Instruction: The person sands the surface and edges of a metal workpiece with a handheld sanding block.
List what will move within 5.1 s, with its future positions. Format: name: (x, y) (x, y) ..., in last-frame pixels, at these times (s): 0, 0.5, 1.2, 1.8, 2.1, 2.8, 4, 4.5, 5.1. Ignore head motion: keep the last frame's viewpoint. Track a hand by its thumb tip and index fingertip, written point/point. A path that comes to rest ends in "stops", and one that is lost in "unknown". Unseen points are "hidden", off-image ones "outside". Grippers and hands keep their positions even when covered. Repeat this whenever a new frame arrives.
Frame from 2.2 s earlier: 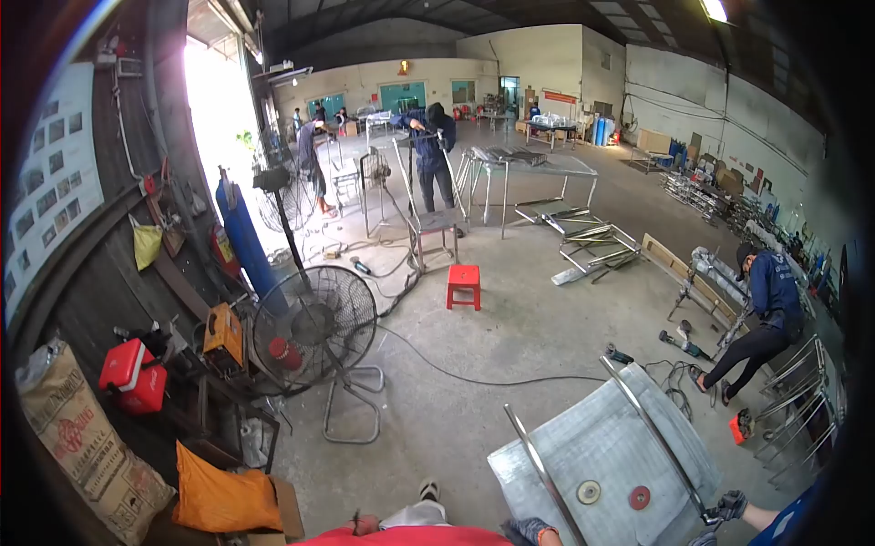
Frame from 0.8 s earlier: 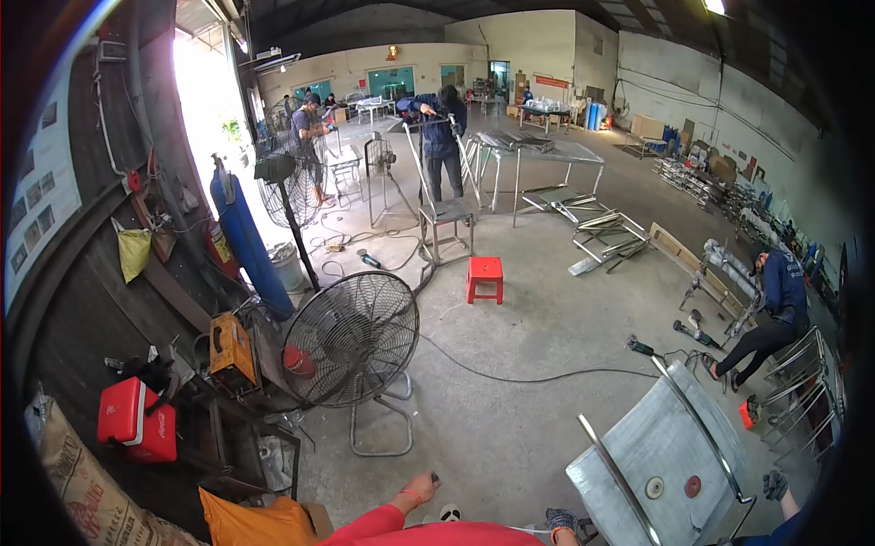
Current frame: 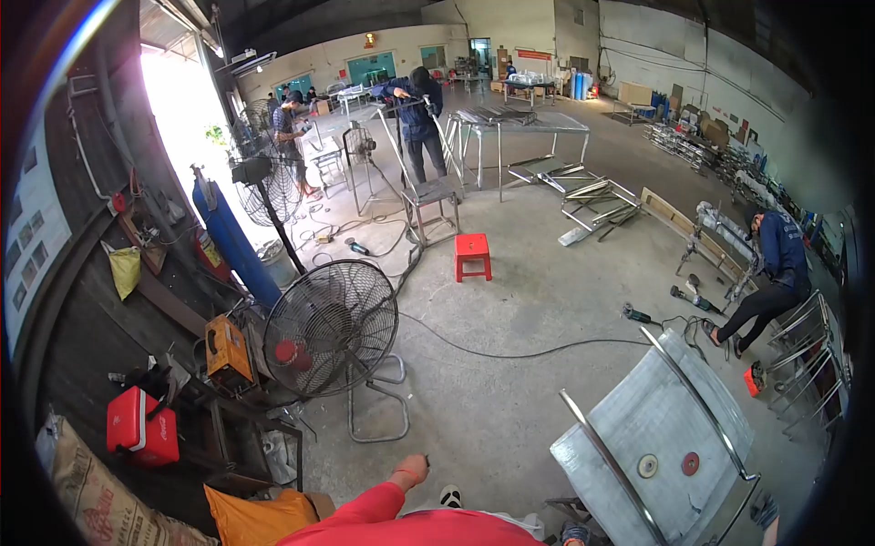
small dark sanding block: (425, 461) (474, 466) (418, 459) (419, 473) (491, 446) (626, 452) (618, 462) hidden hidden
left hand: (425, 467)/(421, 465) (479, 469)/(473, 468) (426, 459)/(417, 461) (431, 473)/(427, 458) (493, 454)/(492, 437) (625, 464)/(628, 454) (609, 470)/(620, 462) (649, 534)/(668, 523) (654, 541)/(673, 528)
right hand: (560, 526)/(562, 530) (571, 495)/(568, 505) (552, 500)/(556, 506) (631, 513)/(635, 516) (646, 522)/(668, 524) (628, 515)/(652, 507) outside outside outside

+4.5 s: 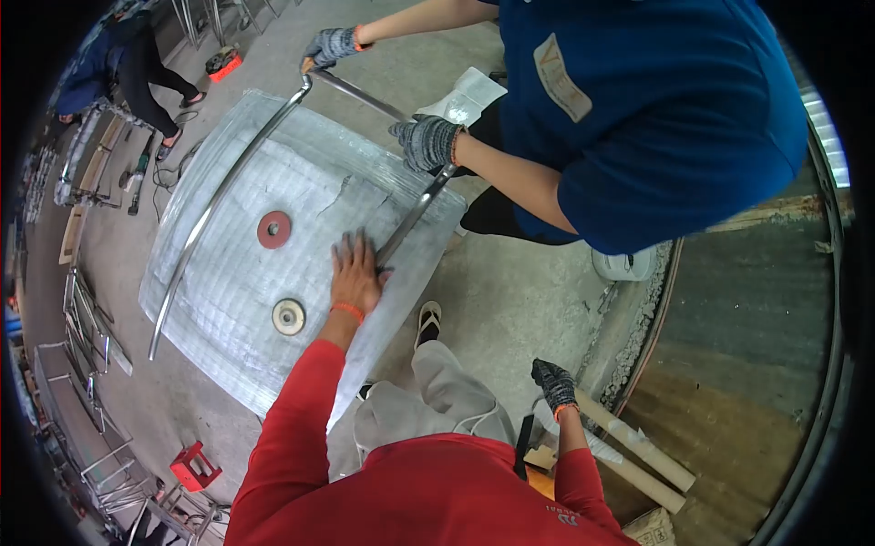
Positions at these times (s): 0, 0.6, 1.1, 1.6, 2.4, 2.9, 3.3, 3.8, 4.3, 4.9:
small dark sanding block: hidden hidden (333, 268) (277, 435) (263, 453) (271, 473) (292, 472) (320, 503) (363, 525) (384, 528)
left hand: (387, 269)/(367, 239) (398, 254)/(375, 223) (362, 295)/(338, 265) (285, 435)/(274, 429) (262, 450)/(265, 444) (305, 473)/(260, 464) (311, 473)/(272, 470) (324, 500)/(322, 500) (362, 520)/(366, 524) (383, 522)/(386, 527)
right hand: (535, 367)/(532, 369) (529, 397)/(527, 404) (490, 377)/(492, 377) (343, 425)/(342, 428) (271, 431)/(273, 423) (291, 449)/(278, 440) (296, 480)/(273, 463) (296, 454)/(263, 439) (283, 467)/(251, 459) (262, 464)/(266, 444)

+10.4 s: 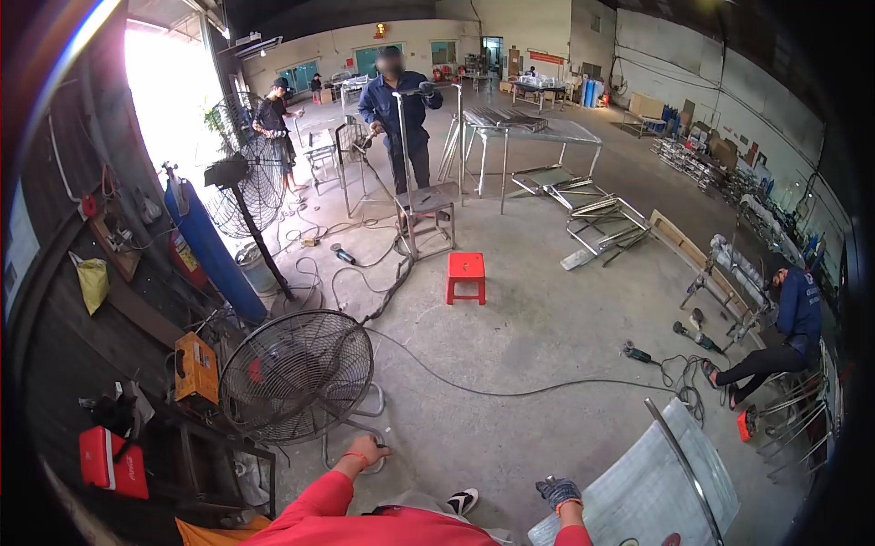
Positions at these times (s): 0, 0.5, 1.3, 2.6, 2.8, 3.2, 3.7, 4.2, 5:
small dark sanding block: (379, 445) (372, 452) (363, 461) (380, 459) (392, 464) (444, 460) (544, 487) (565, 500) (524, 454)
left hand: (391, 453)/(374, 445) (369, 485)/(351, 475) (382, 475)/(363, 466) (391, 470)/(379, 462) (402, 474)/(393, 467) (449, 474)/(439, 457) (541, 498)/(551, 484) (562, 507)/(578, 497) (573, 540)/(598, 530)
right hand: (537, 486)/(548, 491) (542, 478)/(547, 484) (538, 478)/(550, 483) (552, 494)/(566, 483) (559, 501)/(566, 496) (552, 521)/(581, 512) outside outside outside

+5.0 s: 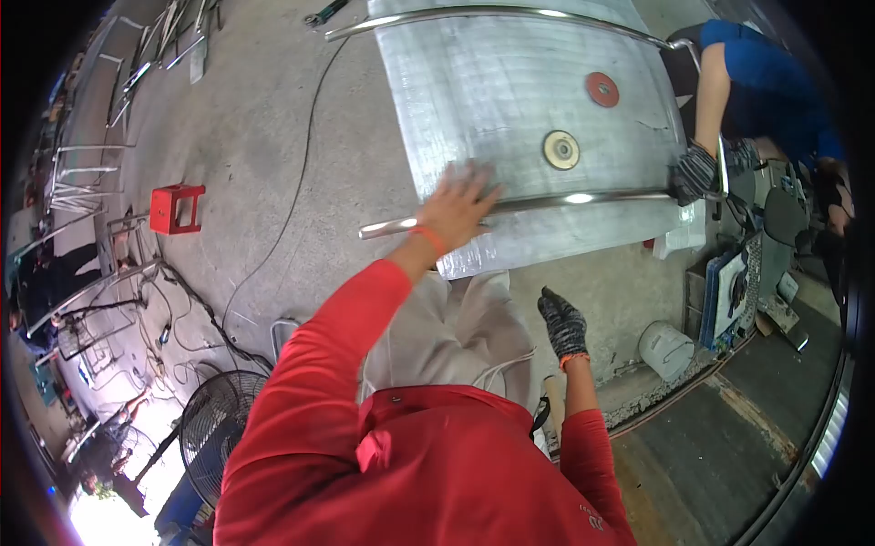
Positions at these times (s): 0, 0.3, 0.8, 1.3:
small dark sanding block: (318, 262) (293, 272) (324, 364) (333, 381)
left hand: (490, 228)/(497, 185) (310, 276)/(296, 239) (323, 366)/(314, 352) (335, 375)/(327, 373)
right hand: (542, 304)/(544, 294) (542, 274)/(542, 263) (373, 250)/(373, 214) (369, 247)/(377, 220)

